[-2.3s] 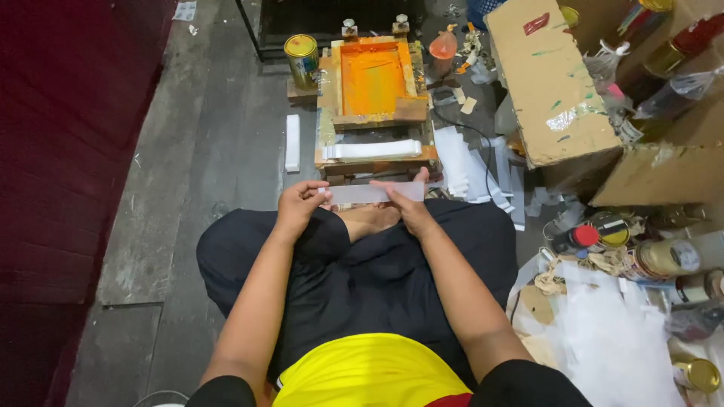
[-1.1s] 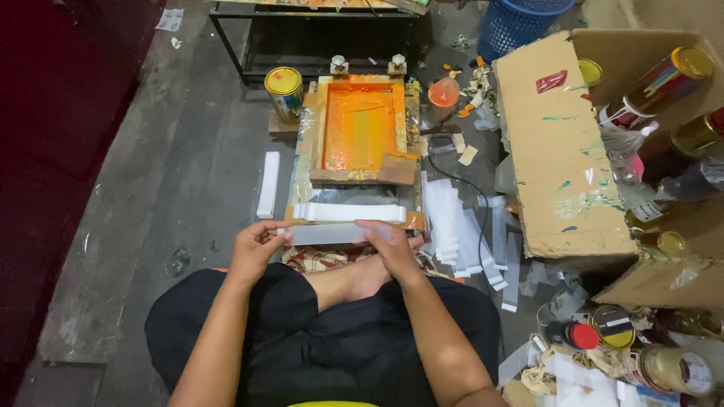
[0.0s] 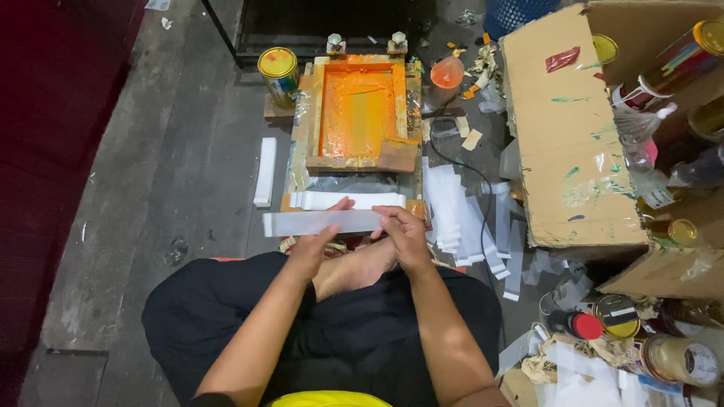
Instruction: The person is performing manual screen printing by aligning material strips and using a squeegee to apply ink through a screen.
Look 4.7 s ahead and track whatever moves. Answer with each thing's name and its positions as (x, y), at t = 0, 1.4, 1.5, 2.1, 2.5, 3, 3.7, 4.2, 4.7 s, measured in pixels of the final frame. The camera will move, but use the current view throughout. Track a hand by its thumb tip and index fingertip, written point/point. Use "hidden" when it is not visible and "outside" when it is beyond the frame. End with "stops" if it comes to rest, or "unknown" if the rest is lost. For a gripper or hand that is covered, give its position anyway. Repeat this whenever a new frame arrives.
translucent white strip: (324, 223) (346, 211) (348, 211) (350, 212) (356, 215) (376, 233) (380, 238) (335, 214) (327, 209)
left hand: (340, 225)/(346, 199) (300, 208)/(294, 206) (301, 209)/(295, 206) (286, 217)/(294, 204) (306, 216)/(300, 205) (327, 229)/(313, 227) (334, 234)/(321, 231) (287, 206)/(268, 207) (281, 203)/(259, 197)
right hand: (383, 219)/(375, 209) (403, 214)/(401, 206) (404, 214)/(402, 209) (413, 219)/(404, 210) (414, 216)/(416, 184) (357, 236)/(352, 210) (354, 231)/(344, 218) (379, 218)/(370, 207) (381, 212)/(371, 200)

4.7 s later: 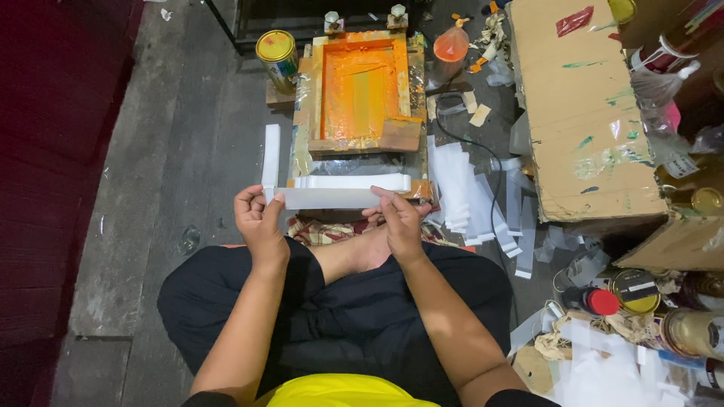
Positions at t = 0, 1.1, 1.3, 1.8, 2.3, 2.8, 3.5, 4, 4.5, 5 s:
translucent white strip: (328, 198) (311, 221) (322, 224) (334, 228) (334, 229) (336, 231) (302, 250) (283, 265) (298, 274) (317, 282)
left hand: (280, 193)/(258, 189) (331, 215)/(345, 188) (347, 218)/(359, 191) (353, 219)/(369, 196) (344, 219)/(362, 197) (327, 223)/(347, 201) (306, 244)/(333, 219) (292, 256)/(320, 229) (282, 286)/(311, 256) (258, 305)/(290, 280)
right hand: (383, 198)/(373, 186) (371, 213)/(375, 208) (358, 227)/(362, 221) (351, 234)/(357, 238) (366, 229)/(370, 234) (387, 224)/(392, 228) (355, 241)/(353, 228) (367, 238)/(365, 224) (361, 255)/(364, 252) (376, 261)/(381, 259)

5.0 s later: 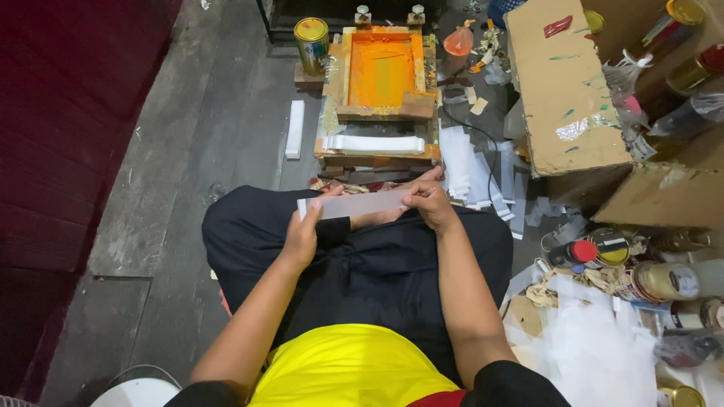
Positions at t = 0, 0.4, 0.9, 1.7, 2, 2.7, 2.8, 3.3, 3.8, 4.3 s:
translucent white strip: (356, 203) (361, 199) (364, 186) (331, 126) (312, 122) (298, 139) stops
left hand: (318, 200)/(341, 188) (315, 197)/(322, 203) (314, 188)/(312, 179) (309, 157)/(308, 153) (303, 166)/(300, 160) (294, 163)/(294, 160) (294, 162)/(293, 159) (292, 162)/(292, 158) (293, 160)/(293, 151) (305, 165)/(303, 153)
right hand: (401, 199)/(406, 198) (414, 200)/(420, 194) (418, 191)/(424, 182) (352, 96)/(347, 90) (319, 85)/(316, 82) (302, 112)/(301, 112) (302, 115)/(302, 115) (302, 122)/(303, 118) (301, 127)/(301, 120) (296, 133)/(297, 128)

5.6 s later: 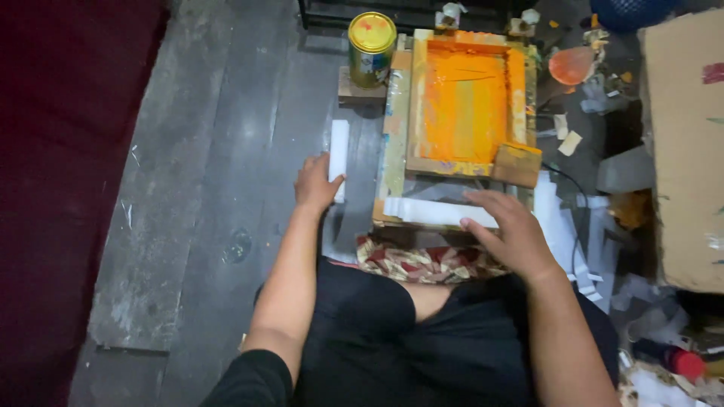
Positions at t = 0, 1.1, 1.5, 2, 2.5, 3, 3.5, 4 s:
left hand: (343, 177)/(328, 155) (420, 230)/(427, 191) (422, 222)/(426, 194) (423, 218)/(427, 193) (423, 214)/(429, 190) (423, 215)/(429, 189) (424, 211)/(430, 188) (426, 220)/(431, 191)

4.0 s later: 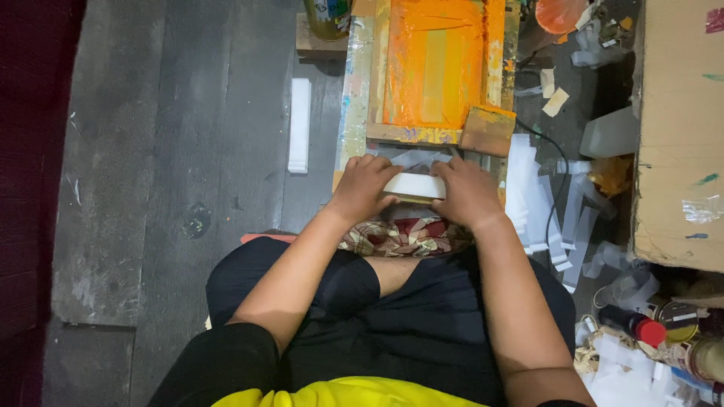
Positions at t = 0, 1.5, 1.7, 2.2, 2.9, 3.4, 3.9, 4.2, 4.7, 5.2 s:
translucent white strip: hidden hidden hidden hidden (414, 186) (413, 186) (412, 183) (413, 181) (420, 169) (420, 167)
left hand: (395, 202)/(400, 171) (395, 202)/(400, 175) (395, 201)/(401, 174) (396, 202)/(400, 175) (401, 200)/(404, 174) (405, 198)/(407, 174) (407, 197)/(409, 167) (398, 177)/(393, 146) (385, 161)/(370, 128) (383, 158)/(372, 135)
right hand: (435, 203)/(436, 175) (437, 201)/(435, 178) (437, 201)/(436, 177) (438, 200)/(438, 179) (434, 202)/(440, 179) (426, 204)/(437, 180) (424, 200)/(428, 173) (425, 199)/(433, 174) (428, 187)/(444, 166) (428, 186)/(446, 165)

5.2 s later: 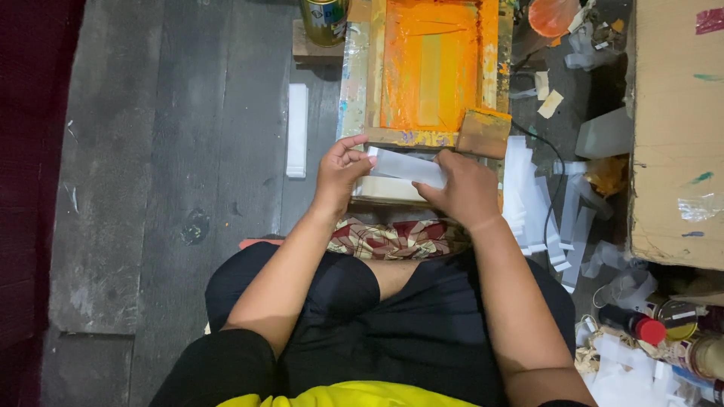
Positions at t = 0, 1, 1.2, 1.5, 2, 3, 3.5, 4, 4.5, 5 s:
translucent white strip: (414, 168) (409, 166) (401, 161) (398, 159) (410, 149) (463, 202) (464, 213) (463, 204) (457, 201) (407, 167)
left hand: (377, 160)/(366, 138) (371, 148)/(382, 161) (358, 144)/(366, 152) (350, 142)/(358, 147) (349, 141)/(355, 140) (396, 186)/(399, 188) (398, 190)/(400, 183) (376, 158)/(380, 158) (393, 179)/(389, 175) (350, 146)/(353, 145)
right hand: (423, 187)/(439, 166) (413, 177)/(439, 169) (419, 168)/(444, 173) (425, 167)/(442, 173) (455, 147)/(459, 146) (400, 179)/(391, 165) (412, 181)/(394, 174) (423, 173)/(404, 168) (419, 175)/(410, 190) (434, 170)/(416, 186)

